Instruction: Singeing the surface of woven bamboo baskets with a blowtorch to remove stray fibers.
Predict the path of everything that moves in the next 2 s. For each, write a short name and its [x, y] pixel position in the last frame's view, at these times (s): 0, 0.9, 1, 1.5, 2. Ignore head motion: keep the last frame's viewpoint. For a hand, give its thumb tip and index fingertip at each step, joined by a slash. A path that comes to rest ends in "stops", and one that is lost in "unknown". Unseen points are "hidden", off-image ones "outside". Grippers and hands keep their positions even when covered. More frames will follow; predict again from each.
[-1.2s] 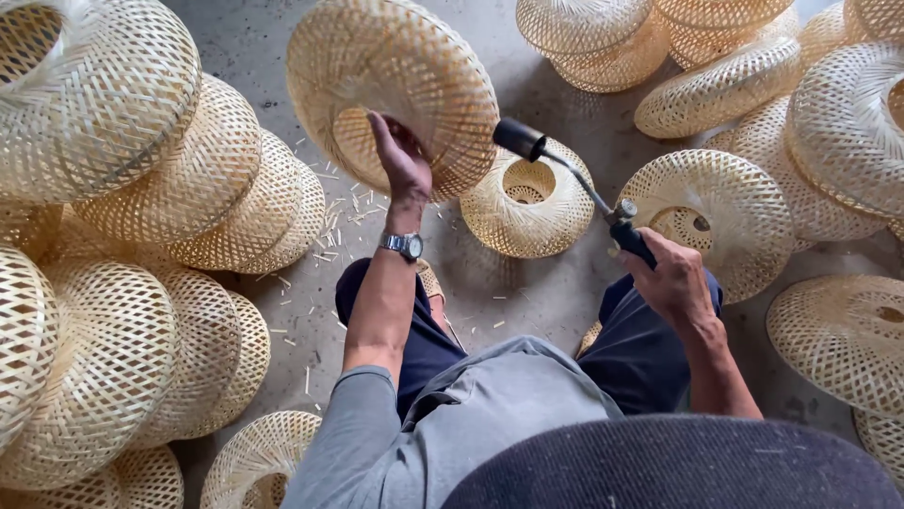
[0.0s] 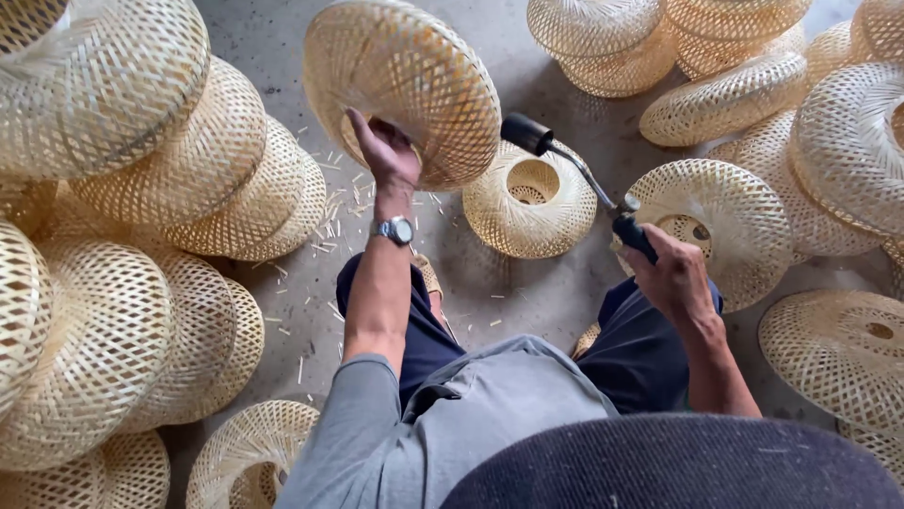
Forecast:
black-handled gas blowtorch: [586, 175] [580, 148] [577, 154] [594, 123] [635, 90]
left hand: [360, 121]/[384, 115] [438, 139]/[420, 131] [445, 144]/[425, 136] [457, 172]/[436, 166] [456, 188]/[449, 170]
right hand: [621, 257]/[631, 239] [619, 224]/[629, 203] [625, 223]/[633, 200] [651, 202]/[658, 172] [697, 174]/[702, 146]

